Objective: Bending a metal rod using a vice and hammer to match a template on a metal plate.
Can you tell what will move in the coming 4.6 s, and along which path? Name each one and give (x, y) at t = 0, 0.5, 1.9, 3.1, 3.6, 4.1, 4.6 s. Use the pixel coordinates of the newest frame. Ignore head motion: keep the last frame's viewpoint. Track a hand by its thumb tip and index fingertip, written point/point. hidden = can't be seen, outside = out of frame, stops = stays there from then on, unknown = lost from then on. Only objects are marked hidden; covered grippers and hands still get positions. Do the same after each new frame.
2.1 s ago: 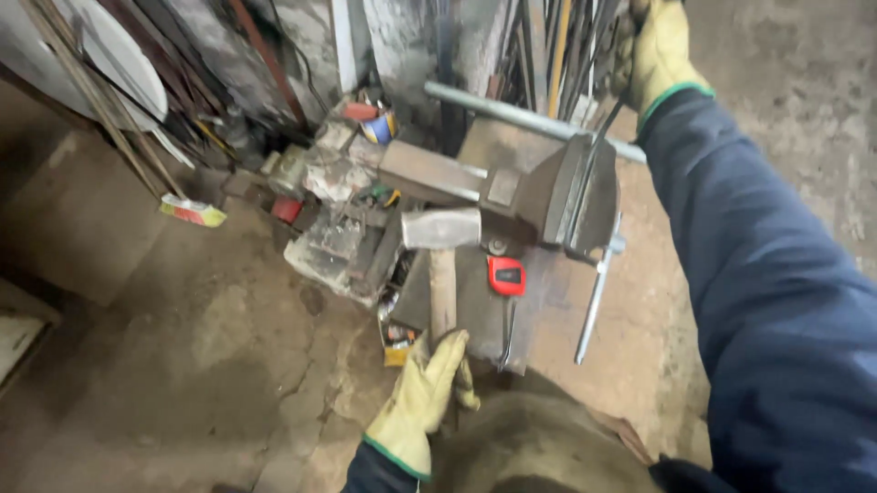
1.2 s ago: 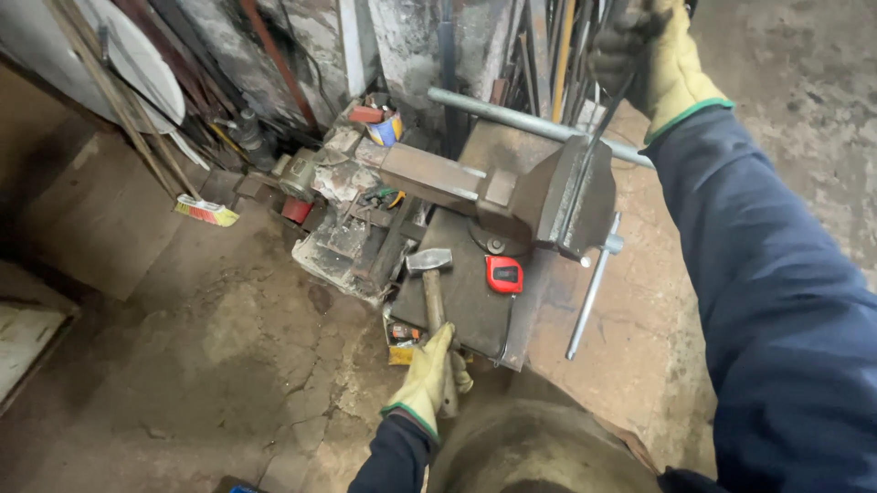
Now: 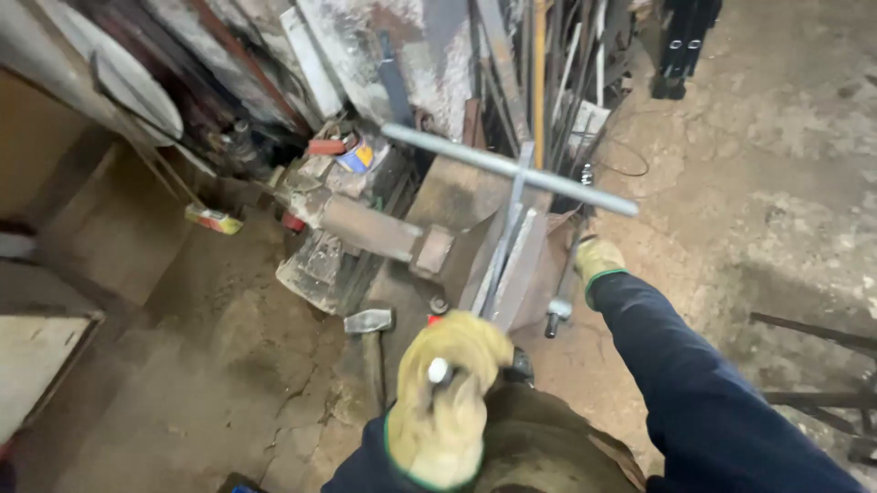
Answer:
U-shaped bent metal rod: (502, 257) (643, 431) outside outside outside outside outside
left hand: (487, 367)/(485, 367) (625, 380)/(609, 432) outside outside outside outside outside
right hand: (571, 239)/(581, 246) (758, 409)/(693, 380) outside outside outside outside outside

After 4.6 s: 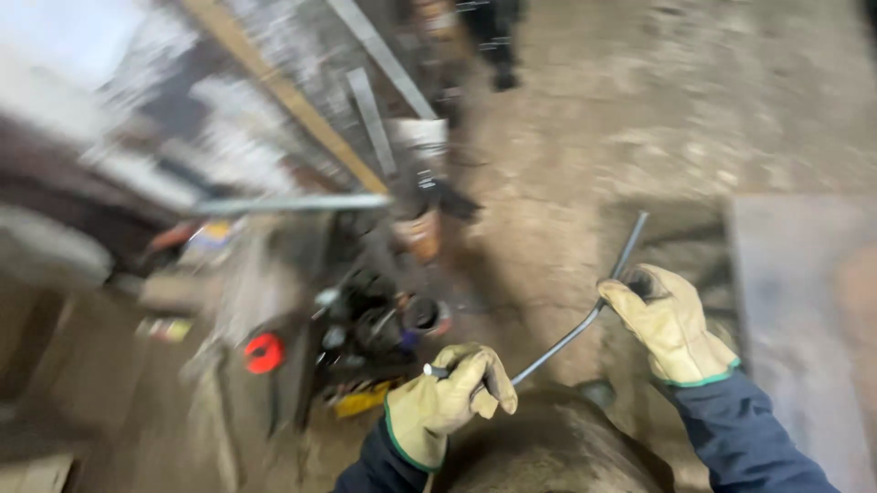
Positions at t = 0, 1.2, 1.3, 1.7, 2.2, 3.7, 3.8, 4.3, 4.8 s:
wooden-handled hammer: (214, 404) (214, 404) (214, 404) (214, 404) (214, 404) (196, 402) (197, 403) (193, 416) (266, 311)
U-shaped bent metal rod: (548, 355) (184, 270) (185, 268) (174, 267) (199, 269) (206, 280) stops
steel vice handle: hidden (344, 270) (350, 278) (378, 284) (343, 337) (261, 363) (273, 364) (293, 337) (321, 349)
left hand: (481, 349)/(494, 392) (101, 317)/(129, 308) (102, 314)/(129, 303) (95, 315)/(127, 307) (124, 311)/(161, 322) (227, 435)/(244, 443) (228, 435)/(236, 449) (231, 454)/(235, 467) (52, 416)/(40, 389)
right hand: (601, 292)/(612, 300) (350, 279)/(358, 243) (350, 278)/(355, 237) (386, 260)/(385, 249) (356, 352)/(353, 347) (258, 458)/(270, 443) (277, 447)/(289, 433) (232, 444)/(249, 431) (262, 342)/(265, 329)

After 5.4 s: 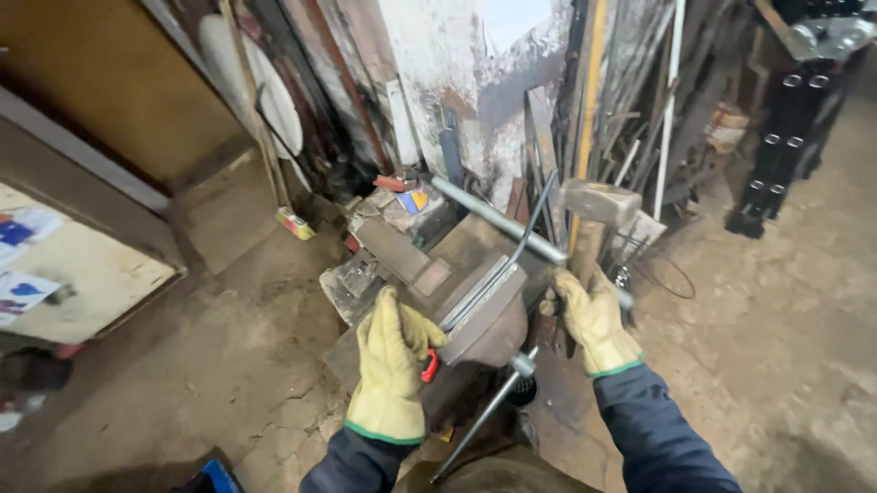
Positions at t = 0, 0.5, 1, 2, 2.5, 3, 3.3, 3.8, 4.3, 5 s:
wooden-handled hammer: (589, 241) (627, 228) (680, 279) (339, 349) (303, 301) hidden hidden hidden hidden hidden
U-shaped bent metal rod: (481, 292) (480, 290) (478, 293) (486, 282) (486, 277) outside outside outside outside outside
steel vice handle: (486, 414) (486, 414) (486, 414) (500, 379) (569, 330) hidden hidden hidden hidden hidden
left hand: (384, 288)/(409, 336) (386, 287)/(413, 343) (373, 288)/(405, 337) (348, 400)/(343, 413) (409, 317)/(412, 298) (563, 400)/(538, 429) outside outside outside outside
right hand: (560, 268)/(557, 265) (577, 242)/(571, 259) (612, 302)/(592, 300) (427, 437)/(439, 422) (565, 377)/(580, 375) outside outside outside outside outside

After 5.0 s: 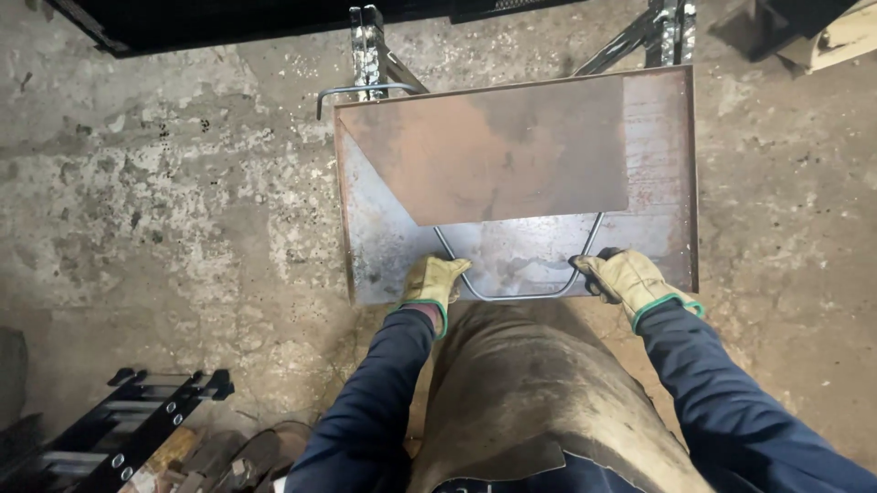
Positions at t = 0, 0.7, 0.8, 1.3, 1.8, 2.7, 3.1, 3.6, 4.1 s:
U-shaped bent metal rod: (523, 297) (520, 299) (523, 321) (503, 209) (511, 204) (505, 198) stops
left hand: (463, 258)/(467, 266) (477, 299)/(468, 300) (473, 303)/(464, 300) (461, 182)/(455, 203) (458, 183)/(452, 189) (452, 172)/(451, 185) (454, 173)/(452, 188) (442, 171)/(443, 185) (442, 174)/(445, 184)
right hand: (575, 259)/(599, 285) (589, 284)/(586, 283) (579, 290)/(595, 297) (553, 175)/(572, 187) (554, 169)/(561, 180) (549, 162)/(556, 173) (551, 162)/(559, 173) (548, 168)/(558, 184) (548, 167)/(555, 181)

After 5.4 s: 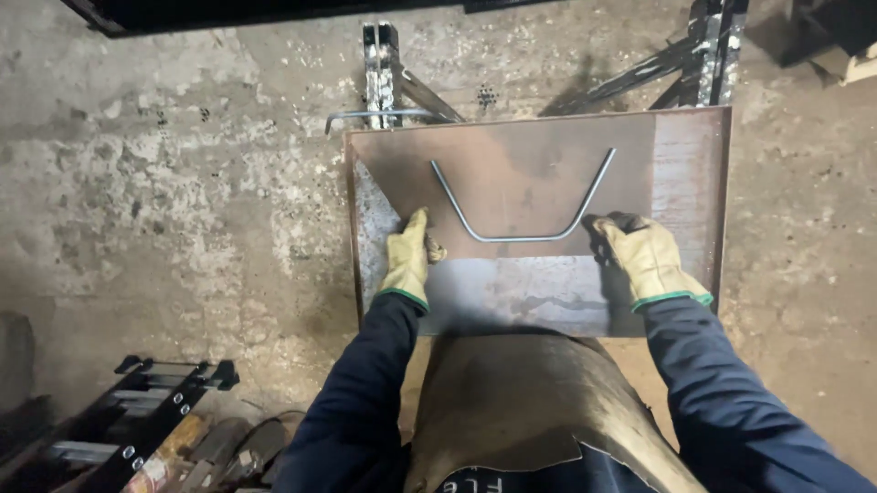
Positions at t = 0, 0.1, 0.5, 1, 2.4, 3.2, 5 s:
U-shaped bent metal rod: (522, 238) (522, 238) (518, 242) (527, 258) (377, 101) (375, 105) (347, 162)
left hand: (422, 210)/(429, 233) (408, 215)/(418, 238) (429, 240)/(431, 260) (512, 254)/(510, 255) (360, 110)/(348, 112) (362, 97)/(364, 99) (528, 342)/(505, 334)
right hand: (598, 222)/(600, 228) (604, 228)/(609, 232) (557, 253)/(558, 235) (561, 280)/(567, 262) (502, 307)/(515, 289) (508, 312)/(523, 299) unknown

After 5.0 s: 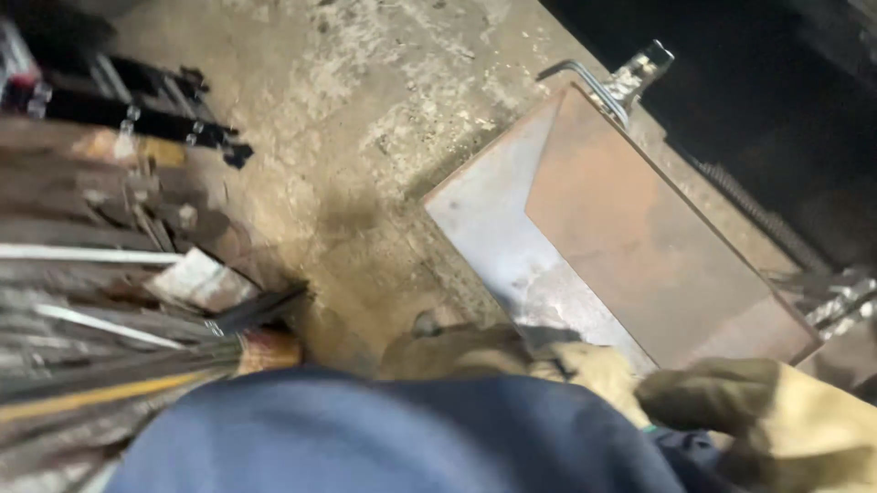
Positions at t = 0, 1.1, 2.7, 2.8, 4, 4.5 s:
straight metal rod: hidden hidden (276, 280) (276, 296) outside outside
left hand: (541, 335)/(530, 313) outside outside outside outside outside

